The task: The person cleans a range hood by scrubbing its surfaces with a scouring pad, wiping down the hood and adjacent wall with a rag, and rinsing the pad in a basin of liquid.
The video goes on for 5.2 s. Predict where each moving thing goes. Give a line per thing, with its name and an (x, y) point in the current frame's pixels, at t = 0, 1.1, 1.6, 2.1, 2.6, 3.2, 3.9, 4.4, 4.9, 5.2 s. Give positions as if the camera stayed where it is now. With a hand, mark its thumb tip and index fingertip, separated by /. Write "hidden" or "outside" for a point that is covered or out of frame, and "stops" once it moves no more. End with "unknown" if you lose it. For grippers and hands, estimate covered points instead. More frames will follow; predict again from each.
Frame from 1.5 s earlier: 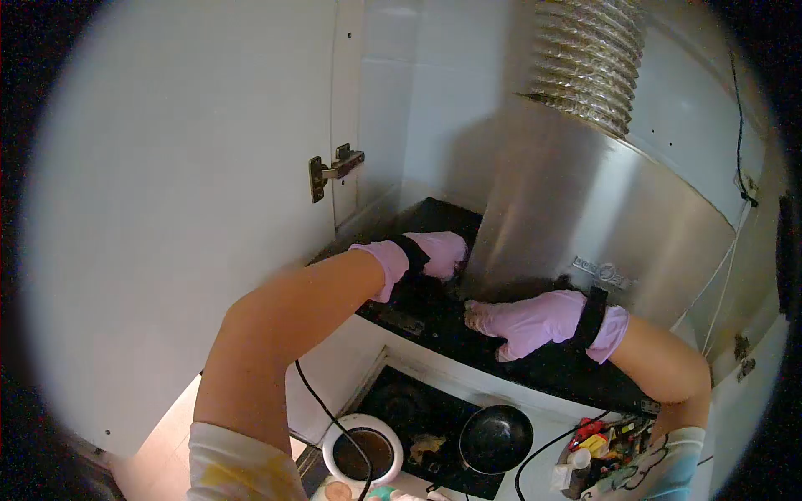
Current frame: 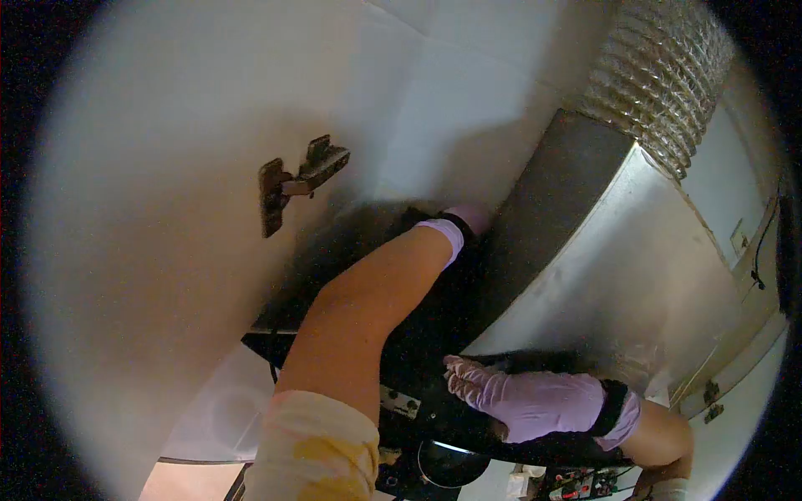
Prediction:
dark scouring pad: hidden (453, 355) (442, 356) (435, 384) (479, 386) (450, 344) (444, 387) (454, 357) (460, 282) hidden
left hand: (482, 225)/(483, 221) (437, 354)/(452, 342) (412, 380)/(442, 338) (425, 403)/(413, 386) (412, 403)/(397, 388) (389, 397)/(372, 397) (421, 392)/(420, 364) (436, 358)/(451, 347) (433, 300)/(444, 289) (456, 251)/(461, 242)
right hand: (494, 413)/(453, 379) (500, 418)/(471, 396) (503, 406)/(467, 364) (460, 383)/(434, 376) (502, 403)/(483, 393) (476, 366)/(456, 349) (485, 390)/(467, 364) (497, 419)/(469, 396) (479, 405)/(459, 376) (480, 401)/(462, 369)

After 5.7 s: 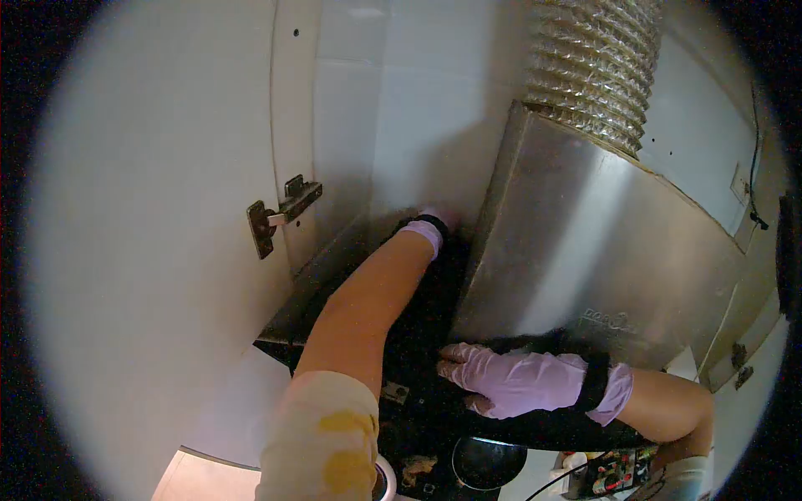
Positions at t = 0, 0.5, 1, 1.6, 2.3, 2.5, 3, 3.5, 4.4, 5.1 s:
dark scouring pad: hidden hidden hidden hidden hidden hidden (407, 223) (385, 220) stops
right hand: (469, 397)/(443, 362) (473, 404)/(447, 366) (473, 412)/(442, 372) (475, 406)/(444, 367) (476, 409)/(444, 369) stops

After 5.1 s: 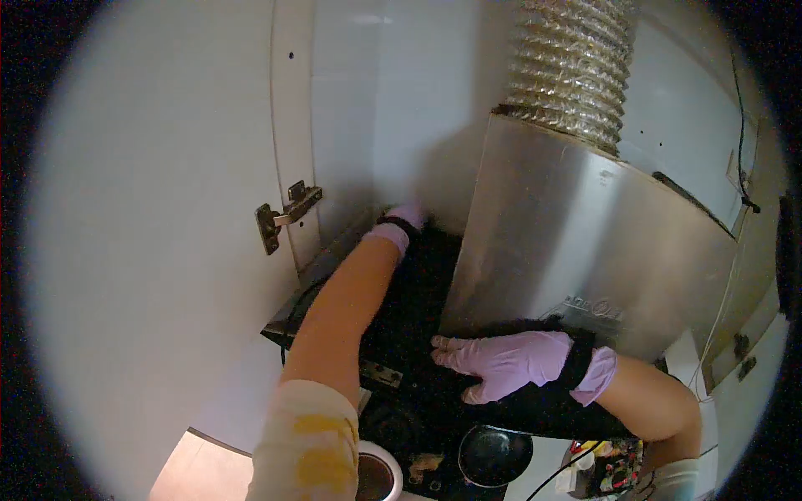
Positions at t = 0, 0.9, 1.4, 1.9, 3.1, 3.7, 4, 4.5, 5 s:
dark scouring pad: (386, 214) (395, 305) (390, 373) (382, 322) (414, 430) (391, 475) (367, 492) (364, 486) (365, 481)
left hand: (423, 210)/(421, 206) (387, 306)/(403, 281) (388, 392)/(418, 354) (365, 333)/(376, 319) (357, 447)/(378, 393) (367, 496)/(363, 489) outside/(345, 498) (324, 489)/(339, 484) (324, 486)/(339, 478)
right hand: (467, 394)/(435, 350) (491, 417)/(470, 365) (438, 463)/(439, 374) (406, 346)/(393, 308) (459, 462)/(426, 434) (409, 495)/(408, 460) outside/(376, 478) (374, 480)/(373, 482) (382, 477)/(380, 474)

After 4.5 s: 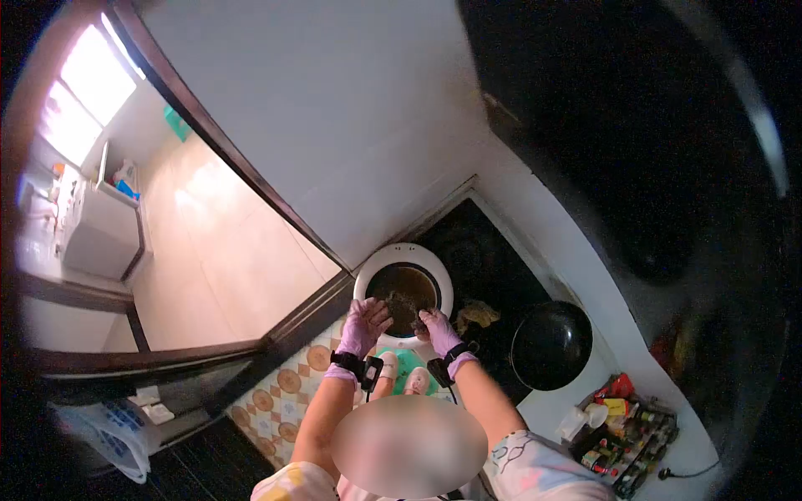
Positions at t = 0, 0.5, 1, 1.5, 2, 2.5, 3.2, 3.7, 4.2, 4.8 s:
yellowish rag: (475, 316) (475, 316) (477, 314) (471, 315) (485, 330) (731, 356) hidden (746, 395) (752, 352) (746, 412)
left hand: (354, 295)/(375, 296) (354, 291)/(377, 289) (430, 309)/(420, 288) (431, 324)/(429, 301) (487, 344)/(491, 297) unknown
right hand: (421, 309)/(417, 310) (427, 308)/(426, 303) (465, 322)/(476, 308) (479, 311)/(488, 304) (523, 319)/(519, 284) unknown

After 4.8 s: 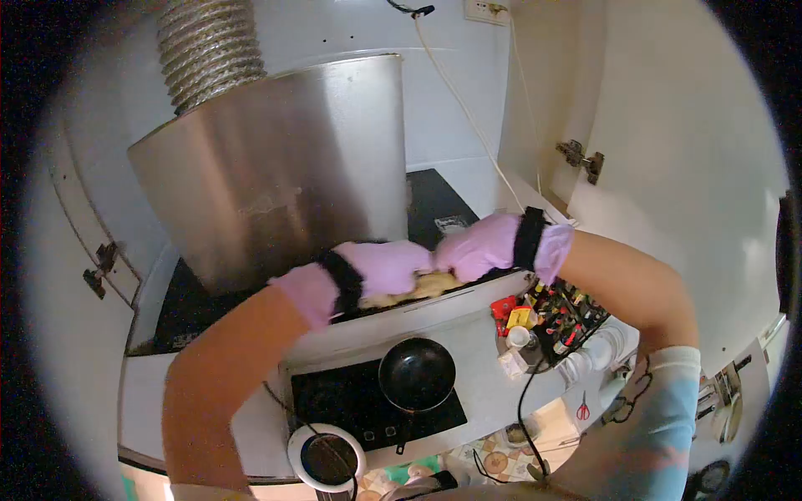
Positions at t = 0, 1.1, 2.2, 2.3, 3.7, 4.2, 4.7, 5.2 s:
yellowish rag: (424, 286) (308, 288) (344, 268) (292, 284) (216, 321) (377, 279) stops
left hand: (411, 280)/(420, 280) (289, 304)/(298, 292) (171, 310)/(170, 304) (170, 311)/(171, 303) (174, 315)/(173, 307) (267, 313)/(263, 295) (279, 312)/(272, 294) (275, 313)/(272, 296)
right hand: (467, 272)/(459, 269) (359, 286)/(340, 292) (370, 289)/(372, 280) (329, 303)/(324, 288) (239, 327)/(229, 317) (416, 284)/(392, 286) (371, 276)/(348, 266) (367, 284)/(350, 274)

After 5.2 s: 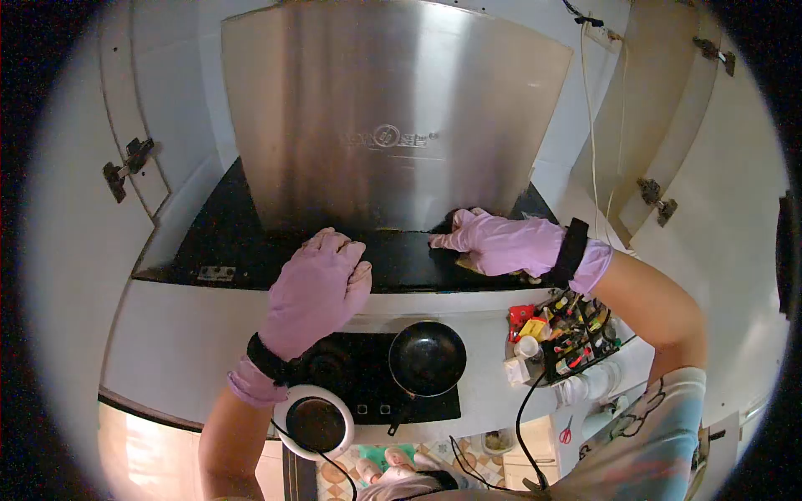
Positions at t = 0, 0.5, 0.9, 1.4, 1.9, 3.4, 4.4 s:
yellowish rag: (469, 261) (483, 251) (382, 260) (414, 260) (193, 256) (468, 285) (535, 271)
left hand: (359, 265)/(358, 244) (356, 265)/(354, 249) (358, 257)/(351, 242) (206, 257)/(198, 241) (182, 253)/(180, 239) (450, 310)/(460, 281) (560, 282)/(558, 275)
right hand: (463, 258)/(442, 242) (510, 265)/(497, 245) (383, 267)/(380, 250) (457, 287)/(433, 266) (240, 278)/(231, 277) (468, 330)/(471, 295) (586, 293)/(583, 273)

